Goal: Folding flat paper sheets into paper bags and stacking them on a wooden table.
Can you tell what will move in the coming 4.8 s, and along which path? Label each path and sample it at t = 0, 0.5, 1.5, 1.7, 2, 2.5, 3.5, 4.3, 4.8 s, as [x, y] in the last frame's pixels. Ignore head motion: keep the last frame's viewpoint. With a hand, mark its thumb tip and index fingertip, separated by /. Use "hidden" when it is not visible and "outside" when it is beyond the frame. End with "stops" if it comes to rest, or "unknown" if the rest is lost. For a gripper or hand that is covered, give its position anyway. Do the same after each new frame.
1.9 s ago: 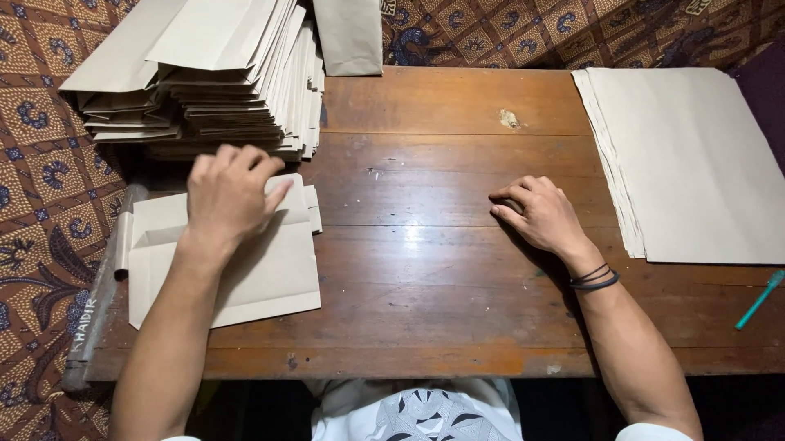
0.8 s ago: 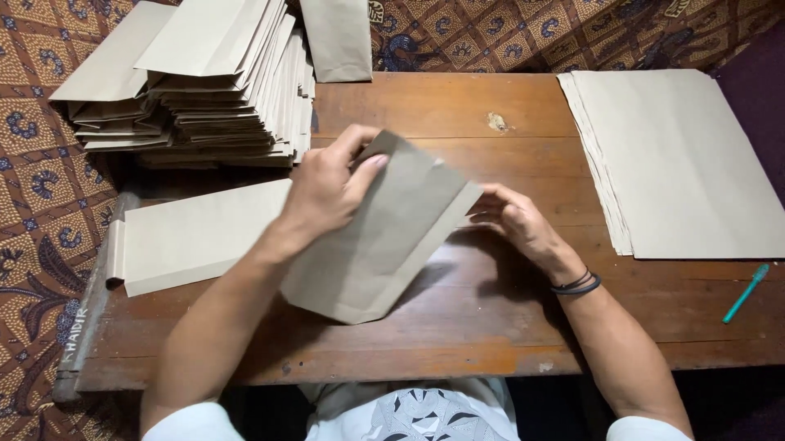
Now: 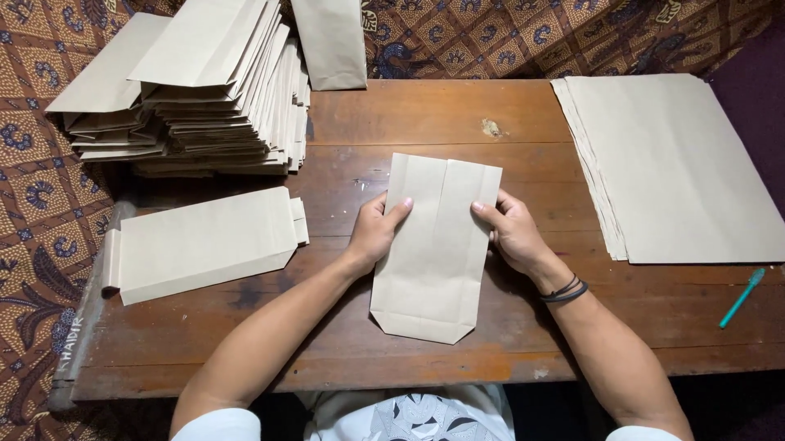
folded brown paper bag: [434, 247] [461, 217] [428, 152] [421, 151] [430, 159] [430, 166] [437, 178] [440, 178] [445, 184]
left hand: [412, 197]/[410, 209] [427, 227]/[427, 218] [396, 191]/[397, 193] [392, 188]/[394, 188] [395, 191]/[397, 190] [390, 190]/[392, 183] [423, 220]/[382, 152] [423, 215]/[419, 188] [422, 221]/[426, 209]
right hand: [474, 203]/[473, 198] [513, 176]/[509, 181] [462, 219]/[463, 208] [463, 223]/[461, 206] [472, 212]/[469, 204] [481, 207]/[472, 214] [489, 195]/[489, 207] [493, 189]/[494, 189] [465, 221]/[461, 211]

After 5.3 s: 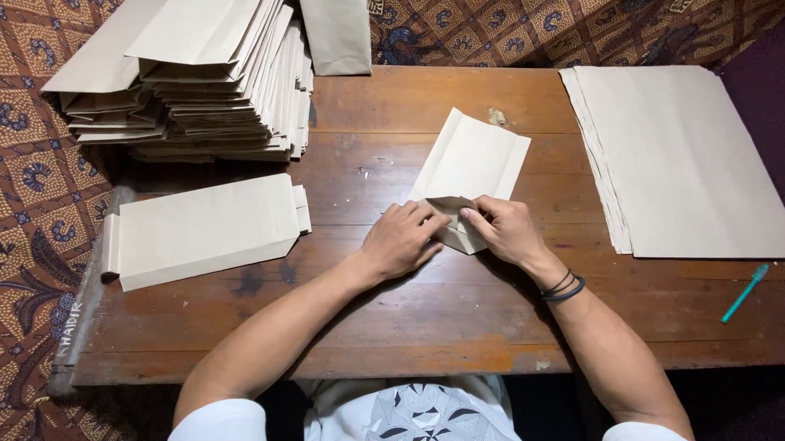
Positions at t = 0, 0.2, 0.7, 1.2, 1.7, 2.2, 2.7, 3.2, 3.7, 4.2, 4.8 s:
folded brown paper bag: [466, 179] [465, 183] [453, 193] [461, 194] [460, 198] [459, 198] [438, 212] [406, 238] stops
batch of smooth paper sheets: [677, 159] [677, 159] [677, 159] [677, 159] [692, 159] [693, 156] [687, 157] [537, 179] [494, 192] stops
stack of creased paper sheets: hidden hidden hidden hidden [622, 171] [622, 171] [622, 171] [622, 171] [622, 171] [677, 157] [682, 159]
left hand: [439, 244]/[448, 219] [439, 252]/[439, 249] [450, 244]/[445, 221] [445, 242]/[431, 236] [444, 242]/[432, 237] [444, 242]/[433, 238] [453, 261]/[406, 263] [464, 172]/[445, 175] [431, 194]/[426, 183] [422, 191]/[430, 186] [424, 192]/[430, 183]
right hand: [467, 210]/[471, 215] [467, 210]/[471, 214] [450, 234]/[448, 227] [602, 162]/[638, 144] [642, 148]/[640, 160] [684, 151]/[683, 138] [625, 160]/[626, 162] [488, 205]/[493, 205] [560, 156]/[587, 126] [604, 154]/[614, 155] [633, 150]/[636, 149]

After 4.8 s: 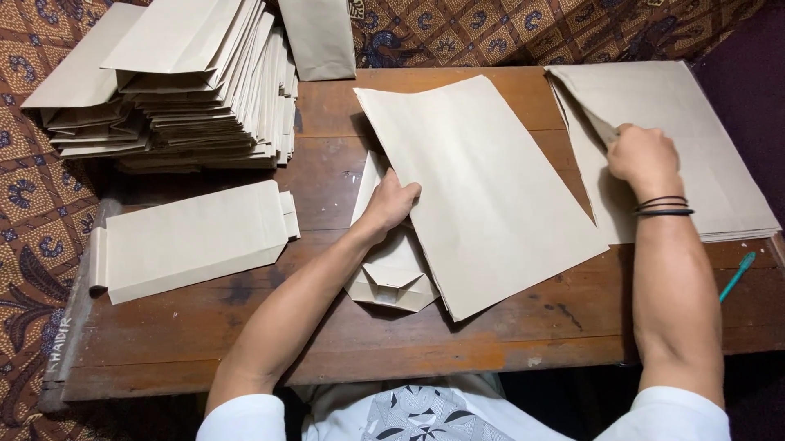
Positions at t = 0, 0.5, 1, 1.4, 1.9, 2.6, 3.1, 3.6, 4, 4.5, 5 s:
batch of smooth paper sheets: [478, 191] [477, 191] [477, 192] [477, 191] [477, 190] [477, 192] [478, 192] [474, 194] [462, 267] hidden hidden
stack of creased paper sheets: [665, 151] [666, 139] [652, 144] [654, 142] [652, 142] [652, 146] [656, 145] [576, 163] [478, 181] [467, 191] [489, 160]
left hand: [411, 192]/[417, 183] [411, 193]/[417, 183] [411, 192]/[418, 178] [412, 191]/[419, 176] [420, 194]/[416, 177] [420, 195]/[415, 177] [413, 191]/[419, 176] [420, 195]/[390, 151] [399, 165]/[385, 162] [419, 186]/[409, 165] [428, 174]/[418, 150]
right hand: [619, 143]/[622, 142] [636, 130]/[638, 122] [589, 146]/[566, 129] [580, 143]/[586, 132] [584, 140]/[578, 126] [594, 158]/[570, 134] [602, 157]/[578, 126] [544, 175]/[525, 133] [446, 218]/[408, 172] [496, 149]/[508, 120] [559, 127]/[557, 116]

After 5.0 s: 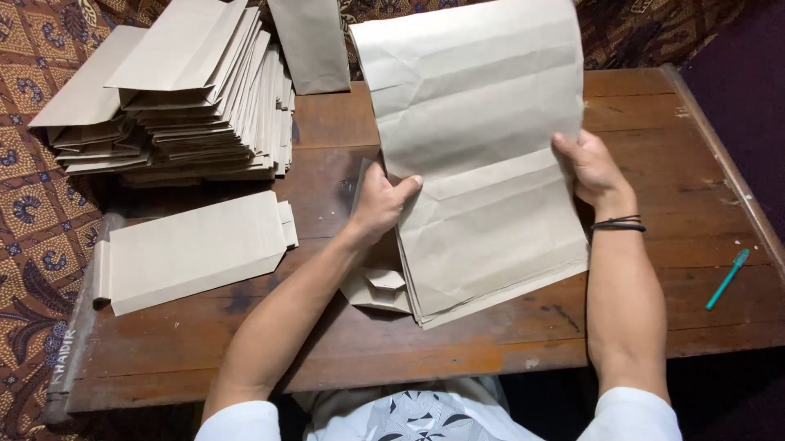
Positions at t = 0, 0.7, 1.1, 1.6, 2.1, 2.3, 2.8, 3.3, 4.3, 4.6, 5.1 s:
folded brown paper bag: [378, 269] [378, 269] [378, 269] [378, 269] [378, 269] [378, 269] [378, 269] [378, 269] [366, 232] stops
stack of creased paper sheets: [478, 165] [478, 221] [475, 220] [470, 216] [469, 216] [471, 215] [474, 218] [480, 220] [590, 190] [591, 189] [607, 188]
left hand: [422, 181]/[412, 158] [416, 186]/[397, 167] [412, 192]/[382, 160] [400, 190]/[362, 152] [399, 197]/[362, 150] [395, 196]/[360, 147] [404, 205]/[377, 151] [416, 202]/[397, 159] [413, 200]/[400, 171] stops
right hand: [549, 133]/[547, 122] [537, 159]/[540, 156] [528, 160]/[539, 163] [539, 160]/[549, 161] [541, 168]/[549, 163] [533, 150]/[548, 159] [527, 155]/[542, 164] [516, 169]/[545, 166] [601, 147]/[639, 129] [488, 181]/[500, 146] [521, 178]/[528, 157]

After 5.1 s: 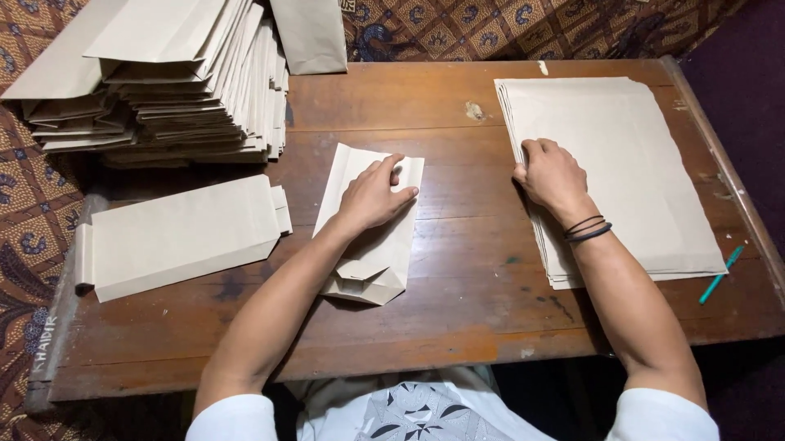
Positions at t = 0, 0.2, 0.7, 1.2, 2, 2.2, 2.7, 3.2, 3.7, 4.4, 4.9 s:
folded brown paper bag: [369, 224] [369, 225] [370, 224] [370, 224] [367, 226] [367, 225] [368, 226] [367, 226] [380, 208] [403, 185] [422, 173]
stack of creased paper sheets: [604, 180] [609, 179] [641, 168] [651, 164] stops
left hand: [412, 192]/[399, 159] [412, 193]/[399, 160] [413, 195]/[402, 163] [412, 194]/[403, 163] [414, 191]/[405, 164] [414, 192]/[404, 164] [414, 192]/[405, 165] [415, 192]/[407, 165] [399, 199]/[401, 170] [419, 168]/[419, 147] [426, 198]/[418, 203]
right hand: [519, 168]/[526, 147] [525, 164]/[531, 145] [553, 152]/[556, 134] [563, 149]/[564, 130] [656, 279]/[654, 270] [654, 272]/[652, 260] [650, 284]/[649, 267] [646, 276]/[646, 256] [485, 222]/[484, 200] [426, 217]/[418, 208] [441, 206]/[444, 186]

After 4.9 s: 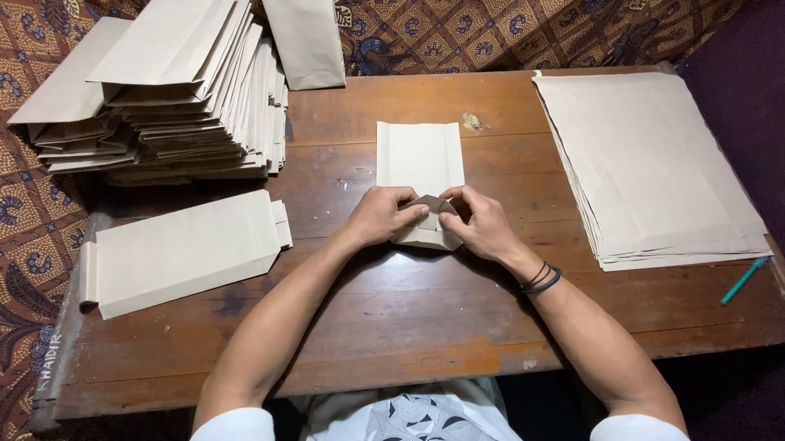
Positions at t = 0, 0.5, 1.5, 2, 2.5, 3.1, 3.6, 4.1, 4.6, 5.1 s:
folded brown paper bag: [421, 185] [417, 189] [408, 182] [409, 182] [422, 174] [470, 133] [481, 119] [454, 139] [441, 158] [431, 158]
left hand: [425, 209]/[418, 214] [434, 217]/[405, 223] [426, 227]/[420, 204] [410, 225]/[424, 187] [414, 210]/[421, 190] [389, 185]/[389, 190] [374, 175]/[373, 190] [373, 166]/[362, 146] [425, 205]/[417, 197] [440, 236]/[419, 191]
right hand: [441, 217]/[443, 196] [428, 234]/[440, 209] [475, 219]/[459, 193] [478, 203]/[483, 204] [494, 193]/[505, 169] [537, 161]/[543, 160] [573, 151]/[593, 135] [519, 199]/[515, 188] [476, 276]/[478, 256] [453, 233]/[467, 229]

